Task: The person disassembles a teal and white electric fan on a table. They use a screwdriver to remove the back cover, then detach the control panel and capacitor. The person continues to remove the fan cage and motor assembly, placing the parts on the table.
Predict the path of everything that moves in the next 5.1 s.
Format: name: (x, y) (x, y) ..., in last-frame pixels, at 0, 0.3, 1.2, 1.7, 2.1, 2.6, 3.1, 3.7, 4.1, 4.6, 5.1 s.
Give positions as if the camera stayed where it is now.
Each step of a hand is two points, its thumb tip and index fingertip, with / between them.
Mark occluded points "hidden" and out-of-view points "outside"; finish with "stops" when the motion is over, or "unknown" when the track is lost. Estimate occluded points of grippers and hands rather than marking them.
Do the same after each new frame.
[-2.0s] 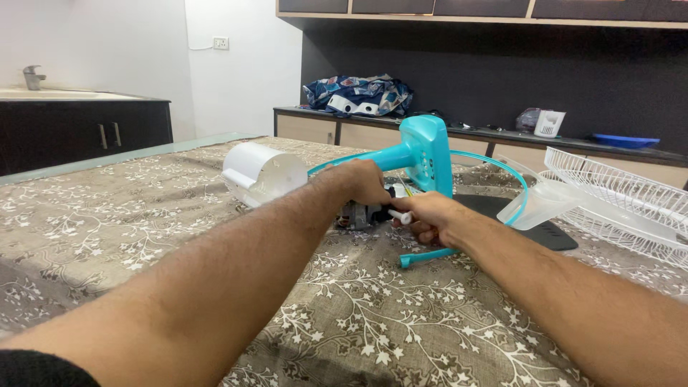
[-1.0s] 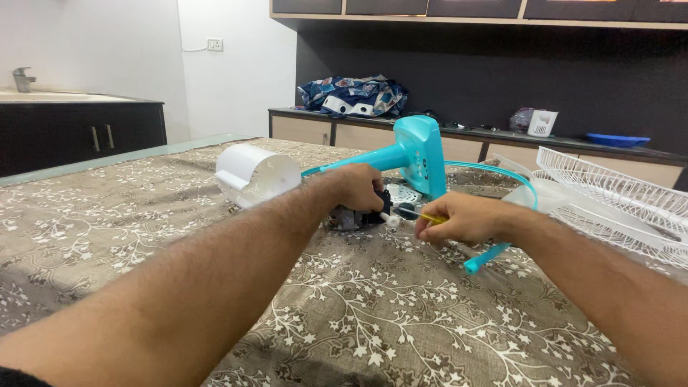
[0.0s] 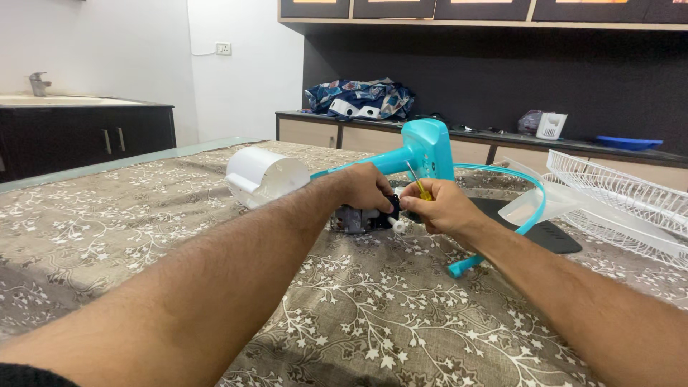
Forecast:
yellow-handled screwdriver: (423, 190) (419, 193) (421, 195) (422, 194) (414, 193) (425, 199) (419, 207) (420, 206) (420, 208) (428, 203) (417, 203)
left hand: (389, 214)/(389, 197) (389, 214)/(390, 197) (391, 213)/(390, 198) (391, 211)/(391, 197) (391, 212)/(390, 198) (383, 202)/(373, 189) stops
right hand: (402, 201)/(402, 202) (401, 204)/(401, 205) (403, 204)/(402, 207) (405, 203)/(405, 206) (398, 198)/(406, 198) (433, 205)/(437, 204) (426, 209)/(428, 212) (430, 207)/(430, 215) (430, 206)/(432, 222) (421, 205)/(433, 202) (426, 201)/(437, 214)

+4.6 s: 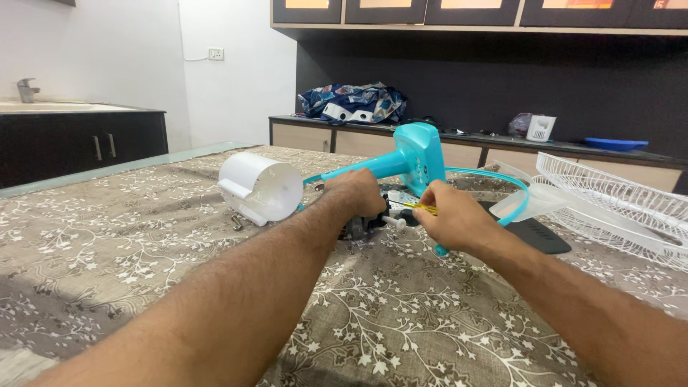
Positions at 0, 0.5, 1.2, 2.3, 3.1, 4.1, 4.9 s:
grey and black fan motor: (360, 225) (361, 225) (361, 225) (356, 221) (356, 222) (344, 212) (341, 210)
yellow-handled screwdriver: (420, 206) (410, 206) (408, 208) (408, 205) (426, 199) (396, 224) (408, 200)
left hand: (375, 208)/(365, 193) (377, 207)/(365, 192) (377, 207)/(366, 193) (374, 194)/(365, 192) (381, 203)/(380, 199) (364, 191)/(359, 189) (357, 188)/(353, 186)
right hand: (414, 209)/(425, 205) (419, 205)/(430, 217) (416, 208)/(428, 223) (409, 212)/(419, 210) (431, 195)/(429, 212) (388, 238)/(398, 234) (394, 207)/(395, 217)

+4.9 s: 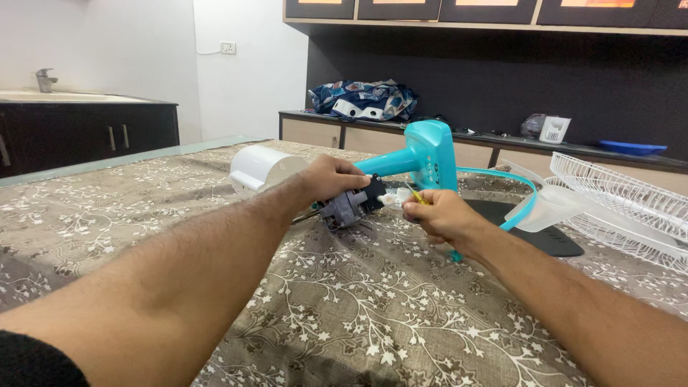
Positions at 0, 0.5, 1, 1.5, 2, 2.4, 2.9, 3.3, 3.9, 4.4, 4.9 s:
grey and black fan motor: (350, 204) (348, 202) (349, 201) (349, 204) (351, 205) (351, 205) (352, 209) (354, 210) (363, 222) stops
yellow-handled screwdriver: (418, 197) (395, 194) (394, 196) (393, 206) (407, 213) (396, 212) (403, 216) (405, 216) (411, 228) (423, 227) (420, 230)
left hand: (368, 183)/(363, 181) (361, 178)/(359, 176) (361, 177)/(358, 176) (365, 181)/(360, 179) (365, 180)/(359, 181) (367, 181)/(359, 180) (369, 188)/(358, 183) (371, 188)/(364, 184) (384, 198)/(375, 193) stops
right hand: (404, 204)/(405, 214) (380, 206)/(379, 207) (376, 203)/(374, 206) (371, 207)/(381, 209) (411, 220)/(413, 228) (408, 219)/(407, 221) (414, 222)/(412, 225) (416, 221)/(413, 224) (422, 231)/(422, 238) (427, 234)/(426, 231) (424, 236)/(424, 232)

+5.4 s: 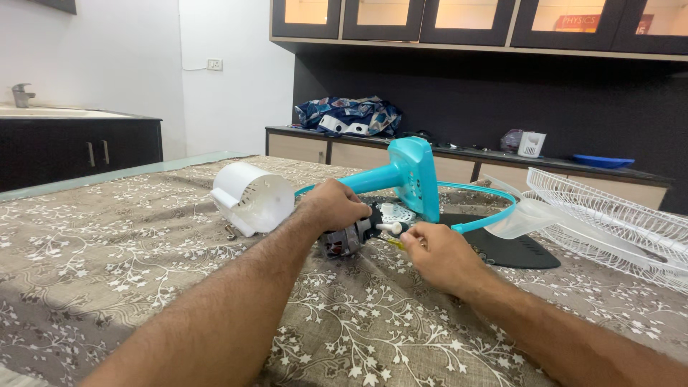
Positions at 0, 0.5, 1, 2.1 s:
right hand: (407, 241)/(408, 250) (400, 247)/(410, 249) (404, 239)/(414, 260) (393, 251)/(409, 251)

